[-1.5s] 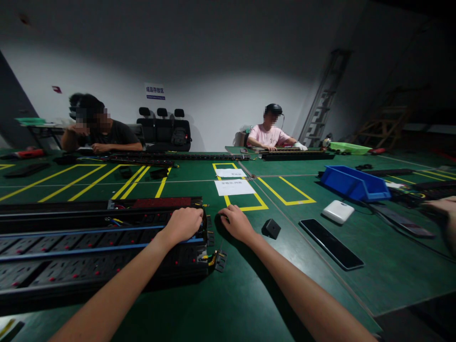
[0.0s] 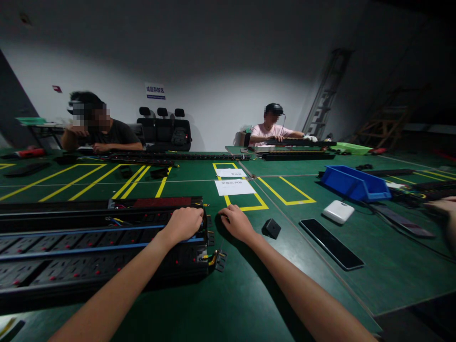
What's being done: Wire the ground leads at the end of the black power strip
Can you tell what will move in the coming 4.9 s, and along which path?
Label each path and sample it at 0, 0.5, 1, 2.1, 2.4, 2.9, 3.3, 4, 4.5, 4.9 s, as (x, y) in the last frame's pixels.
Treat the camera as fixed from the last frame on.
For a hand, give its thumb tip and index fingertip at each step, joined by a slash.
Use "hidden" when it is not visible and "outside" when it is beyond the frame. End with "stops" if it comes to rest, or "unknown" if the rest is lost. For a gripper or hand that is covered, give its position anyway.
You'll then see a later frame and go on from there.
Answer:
right hand: (223, 216)/(219, 215) (223, 216)/(219, 215) (223, 216)/(219, 215) (223, 216)/(219, 215) (223, 216)/(219, 214) (223, 216)/(219, 215) (223, 215)/(219, 215) (223, 216)/(219, 215) (223, 213)/(220, 214) (230, 202)/(229, 202)

